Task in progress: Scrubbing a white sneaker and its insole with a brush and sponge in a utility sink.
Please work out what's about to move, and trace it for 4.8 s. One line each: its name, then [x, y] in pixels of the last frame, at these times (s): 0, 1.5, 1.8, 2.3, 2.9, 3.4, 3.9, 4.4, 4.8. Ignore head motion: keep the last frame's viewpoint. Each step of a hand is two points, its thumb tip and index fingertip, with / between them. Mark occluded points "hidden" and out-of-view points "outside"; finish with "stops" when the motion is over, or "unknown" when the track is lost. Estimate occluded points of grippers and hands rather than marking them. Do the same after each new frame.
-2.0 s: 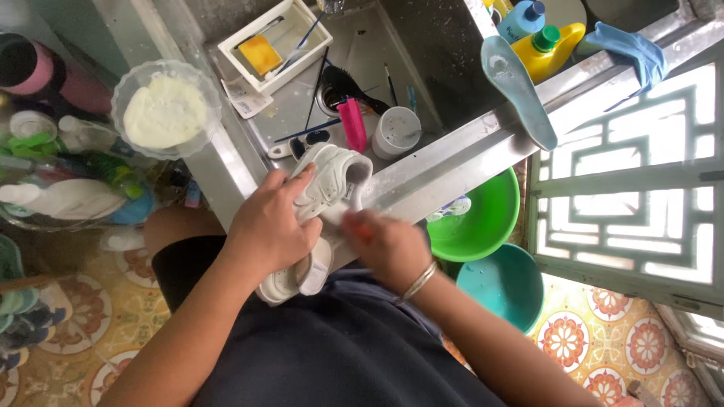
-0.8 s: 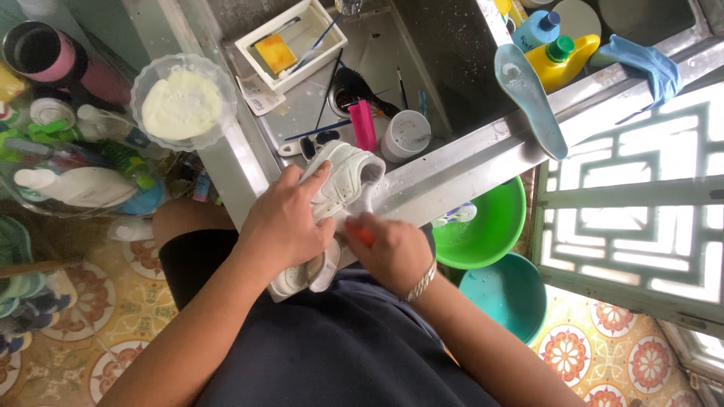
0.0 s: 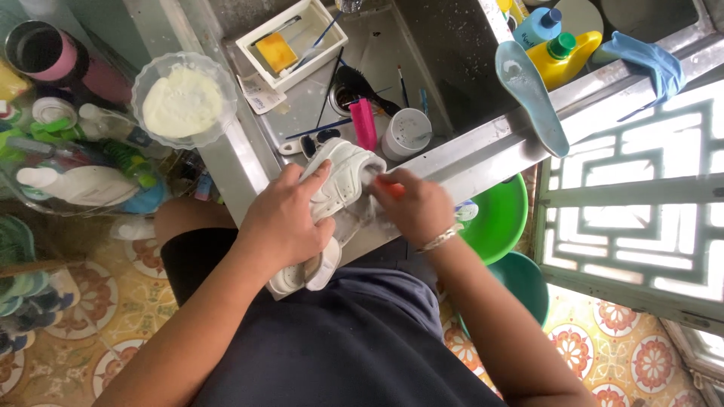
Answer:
white sneaker: [328, 210] [321, 211] [319, 214] [315, 212] [317, 227] [336, 219] [327, 217] [372, 166] [357, 167]
orange-handled white scrub brush: [382, 185] [376, 202] [370, 200] [380, 219] [444, 174] [417, 172] [429, 173] [442, 202] [391, 221]
left hand: [325, 221]/[324, 162] [315, 210]/[311, 163] [310, 209]/[309, 163] [301, 211]/[306, 163] [293, 213]/[320, 183] [327, 205]/[340, 180] [413, 242]/[402, 191] [363, 241]/[387, 199] [391, 233]/[388, 218]
right hand: [371, 188]/[383, 181] [377, 215]/[386, 212] [369, 211]/[378, 207] [378, 230]/[387, 221] [445, 187]/[449, 184] [405, 198]/[415, 169] [438, 190]/[424, 180] [446, 217]/[447, 199] [410, 193]/[428, 214]

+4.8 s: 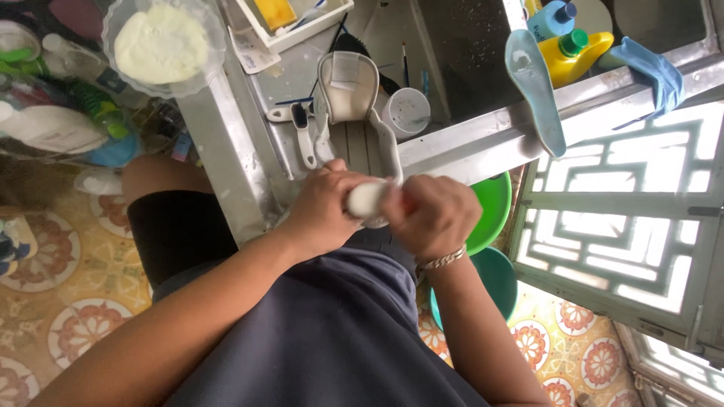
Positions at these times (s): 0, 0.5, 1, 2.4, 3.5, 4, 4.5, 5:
white sneaker: [354, 138] [351, 145] [347, 142] [346, 149] [338, 174] [338, 181] stops
orange-handled white scrub brush: [382, 200] [415, 175] [378, 201] [411, 121] [423, 187] [438, 171] [458, 145] [434, 163]
left hand: [379, 213]/[379, 198] [376, 212]/[382, 198] [378, 219]/[373, 200] [350, 213]/[368, 196] [401, 192]/[428, 148] [418, 208]/[418, 165] [420, 214]/[418, 157] [423, 219]/[426, 159]
right hand: [406, 174]/[421, 198] [420, 154]/[433, 177] [389, 179]/[414, 189] [420, 118]/[427, 112] [426, 170]/[457, 188] [437, 160]/[464, 176] [458, 134]/[488, 141] [438, 160]/[461, 148]

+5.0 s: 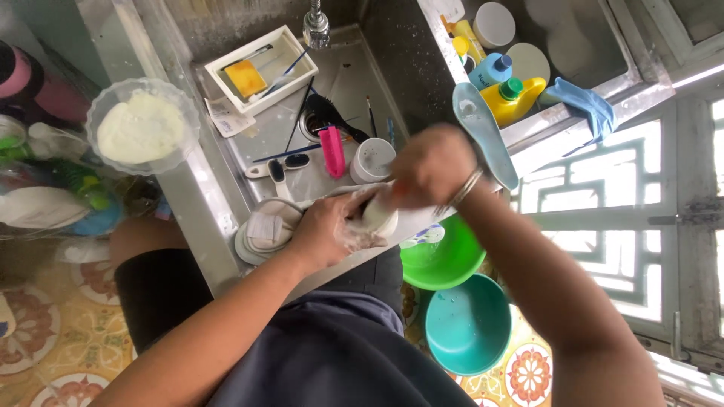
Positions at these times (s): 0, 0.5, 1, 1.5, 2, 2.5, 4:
white sneaker: [305, 225] [306, 228] [307, 223] [307, 221] [305, 227] [305, 224] [350, 199]
orange-handled white scrub brush: [390, 197] [380, 214] [403, 167] [384, 195] [375, 214] [401, 169] [388, 238]
left hand: [385, 249]/[381, 194] [386, 246]/[374, 195] [379, 244]/[373, 188] [389, 246]/[375, 185] [385, 243]/[375, 184] [382, 245]/[372, 189] [352, 283]/[350, 237]
right hand: [393, 194]/[411, 181] [391, 204]/[393, 186] [402, 158]/[417, 157] [389, 189]/[402, 174] [384, 201]/[382, 185] [403, 160]/[409, 158] [397, 226]/[394, 244]

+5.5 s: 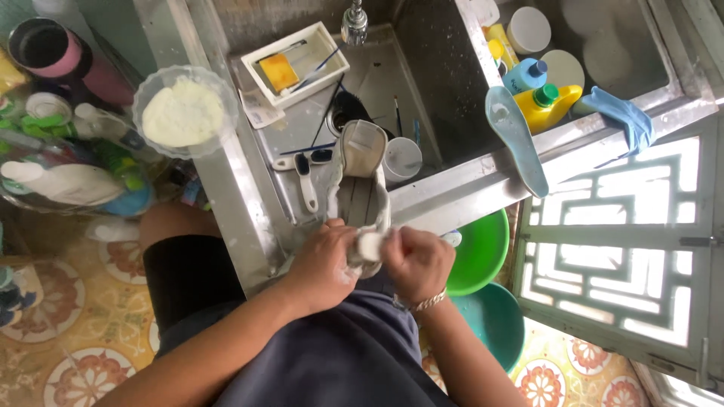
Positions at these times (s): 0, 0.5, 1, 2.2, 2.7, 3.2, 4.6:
white sneaker: [360, 194] [349, 215] [334, 253] [318, 218] [324, 210] [320, 211] [326, 201]
orange-handled white scrub brush: [380, 245] [399, 200] [384, 206] [387, 197] [364, 249] [364, 258] [341, 244]
left hand: [359, 264]/[368, 247] [407, 300]/[385, 275] [299, 241]/[275, 239] [312, 261]/[326, 250] [320, 264]/[331, 250] [310, 266]/[318, 247] [318, 278]/[323, 275]
right hand: [391, 229]/[396, 247] [387, 235]/[386, 214] [372, 240]/[371, 214] [395, 210]/[396, 200] [360, 260]/[370, 247] [360, 277]/[362, 268] [337, 269]/[339, 255]

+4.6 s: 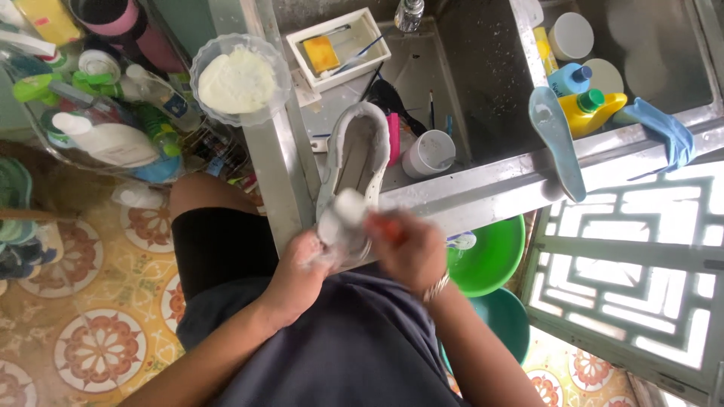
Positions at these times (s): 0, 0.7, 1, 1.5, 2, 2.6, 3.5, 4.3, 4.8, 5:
white sneaker: [355, 177] [355, 181] [352, 184] [353, 188] [351, 185] [349, 174] [354, 181] [352, 182] [342, 220] [334, 228]
orange-handled white scrub brush: [369, 218] [336, 250] [332, 255] [354, 236] [385, 234] [357, 253] [343, 264] [387, 240] [422, 169] [327, 145]
left hand: [338, 252]/[343, 250] [333, 257]/[337, 244] [339, 257]/[344, 242] [334, 259]/[342, 246] [336, 251]/[348, 232] [320, 227]/[339, 230] [322, 239]/[341, 225] [319, 233]/[338, 223] [301, 255]/[320, 255] [288, 254]/[302, 263]
right hand: [362, 242]/[366, 229] [361, 246]/[355, 229] [349, 256]/[346, 237] [370, 236]/[368, 223] [379, 247]/[384, 240] [363, 264]/[369, 247] [361, 269]/[361, 254] [378, 254]/[386, 240] [405, 183]/[434, 175] [340, 187]/[333, 140]

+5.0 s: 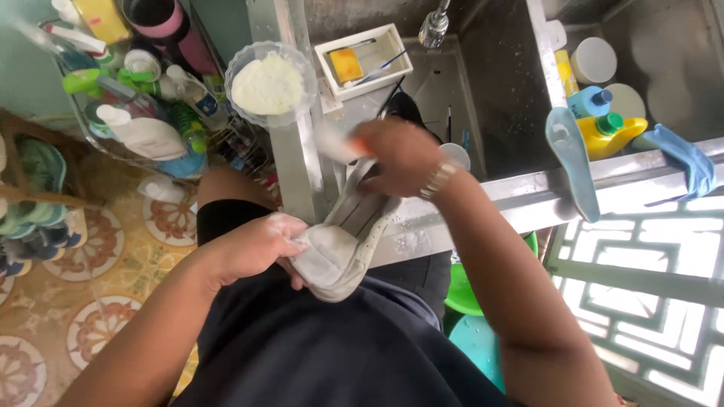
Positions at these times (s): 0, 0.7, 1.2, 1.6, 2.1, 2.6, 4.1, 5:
white sneaker: [351, 226] [371, 138] [413, 115] [416, 118] [421, 138] [422, 151] [422, 145] [425, 152]
orange-handled white scrub brush: [348, 147] [463, 170] [434, 195] [414, 189] [409, 204] [403, 217] [413, 213] [400, 212]
left hand: [306, 248]/[317, 258] [351, 185]/[368, 172] [390, 141]/[394, 138] [401, 152]/[394, 126] [411, 168]/[402, 144] [411, 172]/[403, 147] [408, 161]/[406, 155] [408, 171]/[410, 156]
right hand: [359, 188]/[355, 142] [417, 174]/[427, 177] [435, 213]/[443, 196] [395, 189]/[401, 185] [395, 206]/[401, 204] [389, 212]/[391, 211] [409, 214]/[412, 209] [394, 216]/[399, 205]

